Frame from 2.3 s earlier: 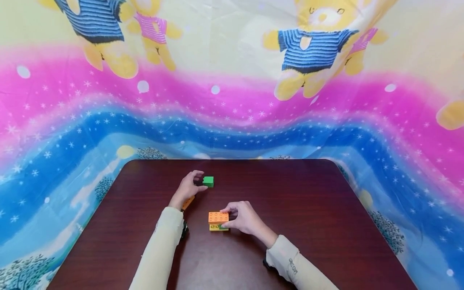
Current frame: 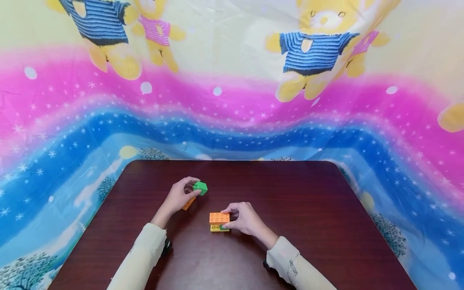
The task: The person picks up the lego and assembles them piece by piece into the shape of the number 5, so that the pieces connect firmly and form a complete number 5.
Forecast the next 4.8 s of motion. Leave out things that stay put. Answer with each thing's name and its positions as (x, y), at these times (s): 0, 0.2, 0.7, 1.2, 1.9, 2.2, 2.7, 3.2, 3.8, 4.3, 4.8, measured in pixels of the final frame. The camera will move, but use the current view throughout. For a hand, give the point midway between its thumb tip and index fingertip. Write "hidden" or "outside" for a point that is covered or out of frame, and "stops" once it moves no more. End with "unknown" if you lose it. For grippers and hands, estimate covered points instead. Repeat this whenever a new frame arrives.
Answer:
green square lego brick: (201, 188) (201, 190) (203, 195) (206, 203) (210, 210) (212, 211) stops
left hand: (202, 186) (203, 189) (207, 193) (211, 200) (217, 209) (218, 211) (220, 212) stops

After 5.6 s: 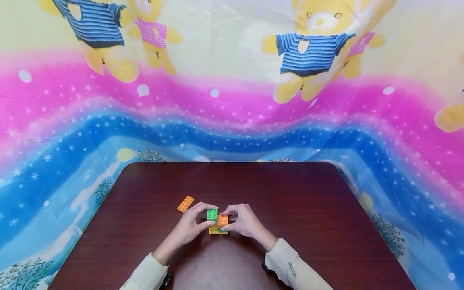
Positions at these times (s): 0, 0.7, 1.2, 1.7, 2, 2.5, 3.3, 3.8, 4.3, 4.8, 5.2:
flat orange lego plate: (186, 204) (186, 204) (186, 204) (186, 204) (186, 204) (186, 204) (186, 203) (188, 202) (192, 200) (204, 198) (211, 201)
left hand: (219, 216) (217, 218) (218, 217) (218, 218) (211, 217) (188, 198) (188, 203) (189, 203) (194, 201) (204, 200) (212, 203)

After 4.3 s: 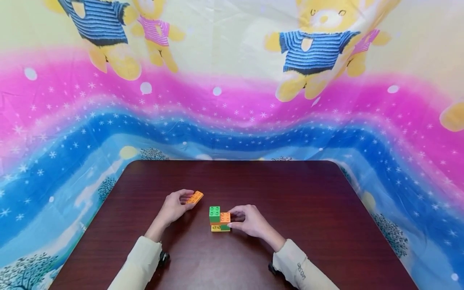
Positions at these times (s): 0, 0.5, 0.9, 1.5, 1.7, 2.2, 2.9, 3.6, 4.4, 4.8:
flat orange lego plate: (194, 198) (206, 196) (213, 199) (217, 206) (218, 206) (220, 207) stops
left hand: (196, 199) (206, 198) (214, 201) (219, 206) stops

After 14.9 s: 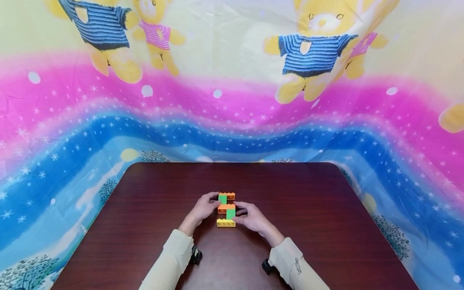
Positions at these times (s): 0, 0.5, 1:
left hand: (222, 198) (219, 196) (190, 185)
right hand: (234, 211) (237, 209) (264, 199)

